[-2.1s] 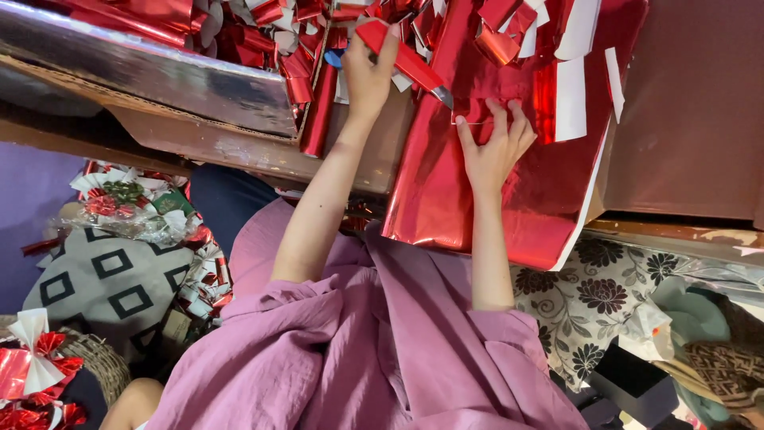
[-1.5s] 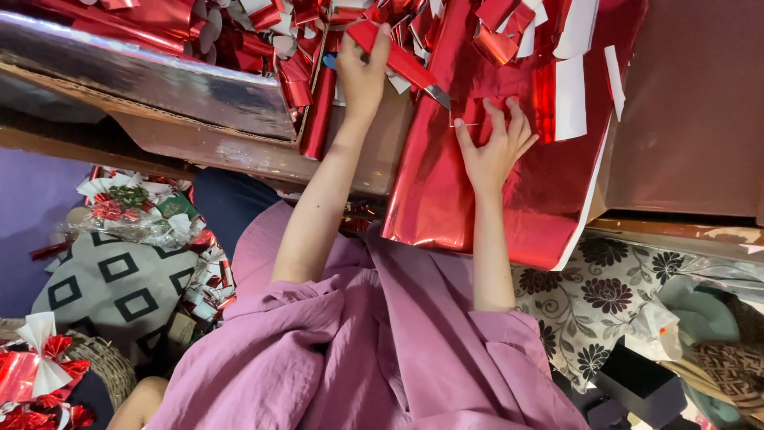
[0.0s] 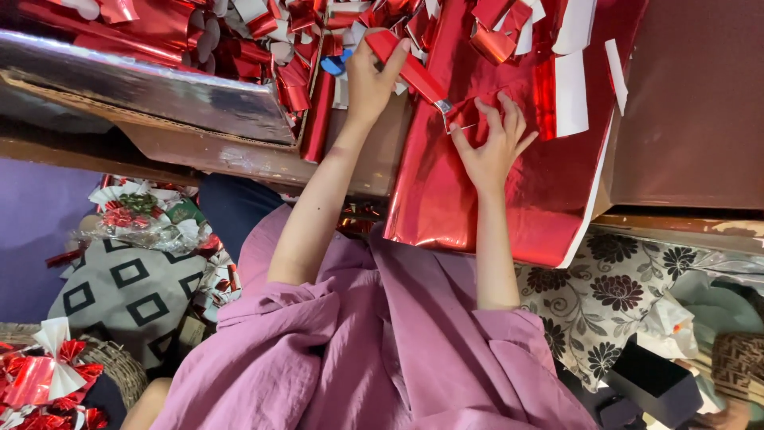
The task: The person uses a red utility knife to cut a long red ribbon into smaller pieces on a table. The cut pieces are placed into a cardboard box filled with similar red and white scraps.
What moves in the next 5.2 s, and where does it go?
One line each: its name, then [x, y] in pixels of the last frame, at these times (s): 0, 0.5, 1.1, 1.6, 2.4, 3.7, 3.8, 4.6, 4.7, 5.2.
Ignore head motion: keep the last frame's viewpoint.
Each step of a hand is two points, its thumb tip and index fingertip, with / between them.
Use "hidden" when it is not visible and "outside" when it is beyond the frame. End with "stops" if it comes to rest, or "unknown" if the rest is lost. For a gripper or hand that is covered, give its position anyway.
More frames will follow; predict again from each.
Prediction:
left hand: [405, 45]/[396, 42] [392, 39]/[401, 40] [394, 40]/[400, 40] [387, 35]/[392, 34] [398, 38]/[400, 37] [382, 35]/[385, 32] [395, 39]/[399, 39] [421, 54]/[394, 34] [405, 43]/[381, 29] [417, 52]/[392, 33]
right hand: [454, 125]/[472, 104] [455, 120]/[474, 107] [455, 119]/[464, 112] [447, 123]/[485, 96] [444, 125]/[483, 96] [440, 126]/[478, 94] stops

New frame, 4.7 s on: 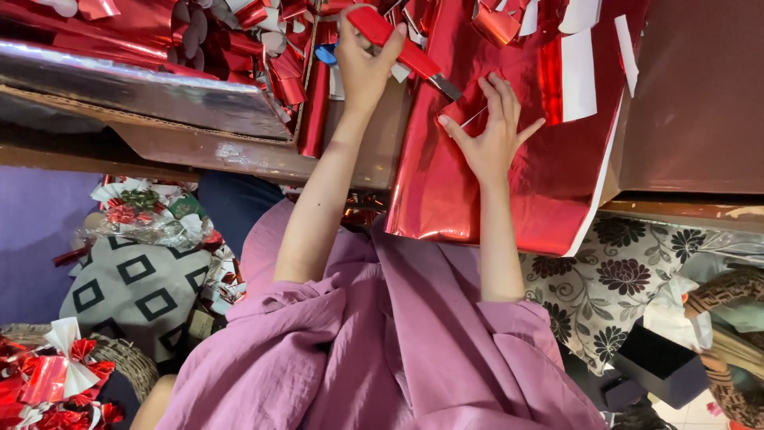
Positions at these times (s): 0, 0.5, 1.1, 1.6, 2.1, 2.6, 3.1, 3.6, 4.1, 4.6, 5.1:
left hand: [401, 28]/[376, 14] [414, 38]/[387, 19] [405, 31]/[383, 22] [420, 41]/[393, 21] [409, 30]/[384, 13] [402, 26]/[383, 16] [413, 34]/[393, 19] [414, 35]/[394, 21] [401, 24]/[381, 16] [398, 25]/[374, 14] [408, 29]/[389, 20]
right hand: [440, 116]/[477, 81] [437, 117]/[476, 80] [437, 119]/[474, 82] [435, 122]/[475, 80] [433, 126]/[469, 83] [431, 126]/[467, 84] [432, 125]/[466, 83] [431, 129]/[467, 84] [432, 128]/[466, 85] [455, 111]/[474, 90] [452, 110]/[472, 90]

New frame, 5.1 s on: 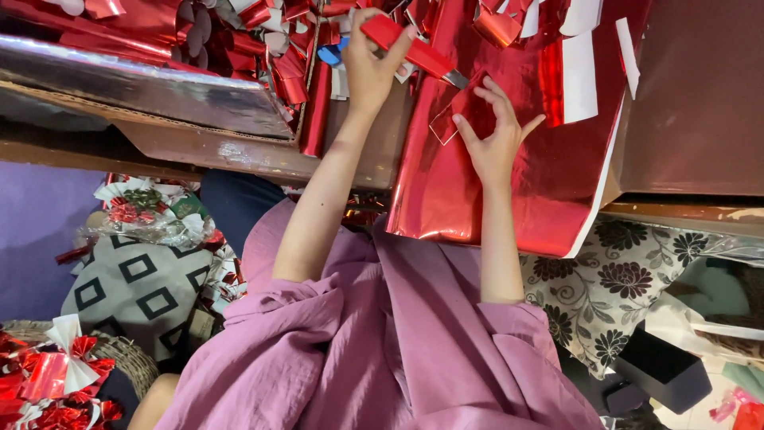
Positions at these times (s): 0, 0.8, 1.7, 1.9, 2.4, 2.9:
red utility knife: [413, 50] [415, 47] [417, 47] [415, 44] [419, 44] [415, 32]
left hand: [410, 32]/[392, 22] [410, 29]/[387, 17] [409, 31]/[390, 16] [406, 29]/[388, 15] [412, 32]/[394, 16] [390, 23]/[378, 16]

